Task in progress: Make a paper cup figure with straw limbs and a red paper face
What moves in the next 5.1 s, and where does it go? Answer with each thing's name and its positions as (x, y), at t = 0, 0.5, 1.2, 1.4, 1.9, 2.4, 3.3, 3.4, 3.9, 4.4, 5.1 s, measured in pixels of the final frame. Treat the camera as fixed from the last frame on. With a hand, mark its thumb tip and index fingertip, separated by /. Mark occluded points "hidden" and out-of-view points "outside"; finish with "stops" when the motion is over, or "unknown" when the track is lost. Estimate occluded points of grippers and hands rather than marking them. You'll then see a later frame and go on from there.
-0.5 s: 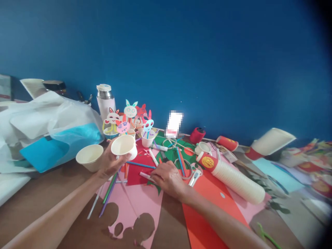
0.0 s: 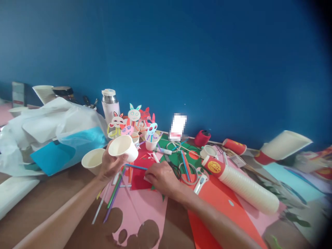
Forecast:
white paper cup with holes: (123, 149) (140, 159) (144, 163) (145, 163) (146, 163) (148, 164) (152, 169) stops
blue and orange straw bundle: (186, 165) (186, 165) (193, 165) (196, 167) (197, 163) (178, 151) (163, 155) (162, 157) (160, 159) (162, 173) (159, 172)
left hand: (128, 152)/(125, 140) (143, 166)/(140, 150) (148, 170)/(145, 152) (148, 171)/(144, 152) (148, 170)/(146, 154) (152, 173)/(149, 155) (151, 175)/(153, 158) (150, 172)/(152, 158) (149, 173)/(156, 170) (140, 161)/(143, 159) (139, 163)/(141, 164)
right hand: (148, 176)/(147, 178) (187, 151)/(186, 154) (184, 155)/(187, 157) (185, 157)/(187, 159) (187, 156)/(188, 157) (181, 144)/(183, 145) (171, 147)/(174, 149) (171, 147)/(174, 149) (168, 149)/(169, 147) (161, 160)/(159, 156) (156, 162)/(159, 154)

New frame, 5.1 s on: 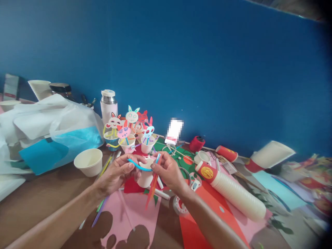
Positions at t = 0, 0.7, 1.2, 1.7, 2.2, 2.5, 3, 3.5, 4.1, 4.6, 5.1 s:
white paper cup with holes: (146, 175) (146, 175) (146, 175) (147, 168) (159, 158) (160, 159) (159, 160) (159, 162) (159, 162) (160, 167) (161, 166)
blue and orange straw bundle: (154, 174) (157, 176) (164, 170) (169, 160) (165, 160) (162, 161) (162, 161) (161, 162) (160, 163) (159, 164) (165, 159)
left hand: (134, 165)/(136, 166) (140, 168)/(142, 170) (143, 167)/(145, 164) (143, 175)/(145, 150) (159, 167)/(158, 146) (160, 169)/(159, 147) (160, 170)/(159, 147) (160, 173)/(160, 150) (158, 174)/(162, 155) (160, 177)/(165, 157) (160, 169)/(164, 156)
right hand: (151, 165)/(154, 158) (148, 168)/(147, 167) (150, 172)/(147, 176) (158, 161)/(154, 160) (167, 158)/(165, 163) (164, 160)/(163, 164) (164, 160)/(161, 163) (162, 162)/(159, 163) (161, 161)/(158, 163) (160, 163)/(157, 168) (161, 160)/(158, 159)

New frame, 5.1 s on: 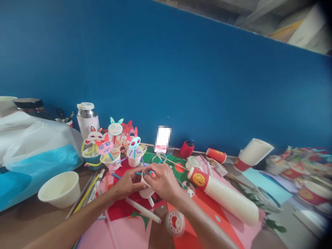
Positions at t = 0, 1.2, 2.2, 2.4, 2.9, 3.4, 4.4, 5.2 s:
white paper cup with holes: (147, 184) (151, 184) (152, 184) (152, 183) (151, 183) (150, 184) (157, 180) (151, 184)
left hand: (148, 186)/(152, 169) (150, 188)/(154, 174) (149, 194)/(152, 172) (150, 193)/(152, 172) (143, 189)/(149, 170) (139, 180)/(137, 183) (135, 182)/(134, 180) (143, 169)/(148, 154)
right hand: (148, 175)/(145, 174) (152, 167)/(148, 168) (157, 170)/(158, 171) (156, 171)/(156, 172) (155, 173)/(154, 173) (153, 175)/(154, 175) (158, 187)/(151, 161) (152, 194)/(147, 160)

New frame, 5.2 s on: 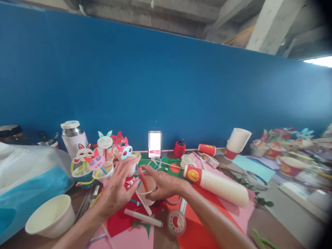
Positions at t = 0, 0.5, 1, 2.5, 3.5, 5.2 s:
white paper cup with holes: (147, 190) (145, 189) (144, 185) (144, 193) (139, 185) (145, 187)
blue and orange straw bundle: (143, 180) (142, 184) (141, 181) (147, 188) (152, 192) (153, 190)
left hand: (137, 177)/(140, 161) (137, 180)/(145, 176) (137, 177)/(139, 176) (130, 169)/(137, 168) (144, 187)/(144, 173) (141, 181)/(146, 175)
right hand: (149, 199)/(140, 167) (146, 198)/(140, 164) (147, 193)/(140, 173) (153, 180)/(142, 182) (145, 179)/(147, 188) (145, 178)/(146, 185)

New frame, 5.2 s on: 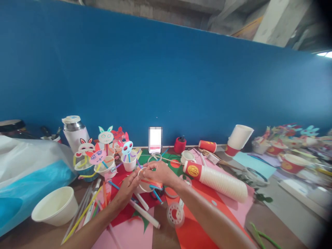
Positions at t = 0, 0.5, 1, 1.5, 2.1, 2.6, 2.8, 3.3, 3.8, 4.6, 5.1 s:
white paper cup with holes: (145, 181) (138, 175) (141, 177) (144, 178) (142, 176) (145, 179) (145, 182) (145, 183) (136, 169) (142, 173) (142, 174)
blue and orange straw bundle: (152, 184) (141, 165) (146, 170) (145, 172) (145, 173) (148, 176) (148, 175) (147, 172) (133, 155) (143, 158) (142, 159)
left hand: (141, 175)/(146, 170) (129, 164)/(139, 160) unknown
right hand: (144, 173)/(146, 179) (146, 162)/(146, 156) (149, 163)/(146, 166) (150, 169)/(147, 171) (148, 171)/(149, 174) (148, 168)/(147, 166) (148, 167)/(148, 167) (152, 159)/(148, 159) (167, 149)/(162, 142) (144, 168)/(138, 165) (145, 169)/(139, 165)

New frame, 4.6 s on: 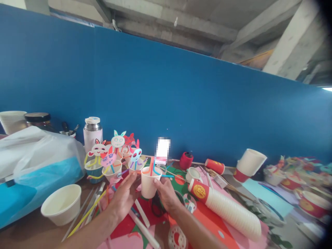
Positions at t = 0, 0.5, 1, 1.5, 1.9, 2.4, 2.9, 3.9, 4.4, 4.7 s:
white paper cup with holes: (150, 183) (151, 184) (151, 183) (151, 183) (148, 182) (146, 184) (149, 187) (153, 196) (152, 193) (151, 191)
blue and orange straw bundle: (153, 168) (151, 169) (151, 168) (150, 169) (146, 168) (147, 168) (150, 171) (157, 185) (156, 182) (155, 177)
right hand: (154, 179)/(147, 174) (155, 180)/(147, 175) (155, 179)/(149, 174) (153, 181)/(149, 171) (159, 172)/(153, 176) (158, 173)/(158, 177) (162, 169)/(161, 165) (159, 174)/(160, 179) (157, 174)/(157, 176) (161, 170)/(159, 166)

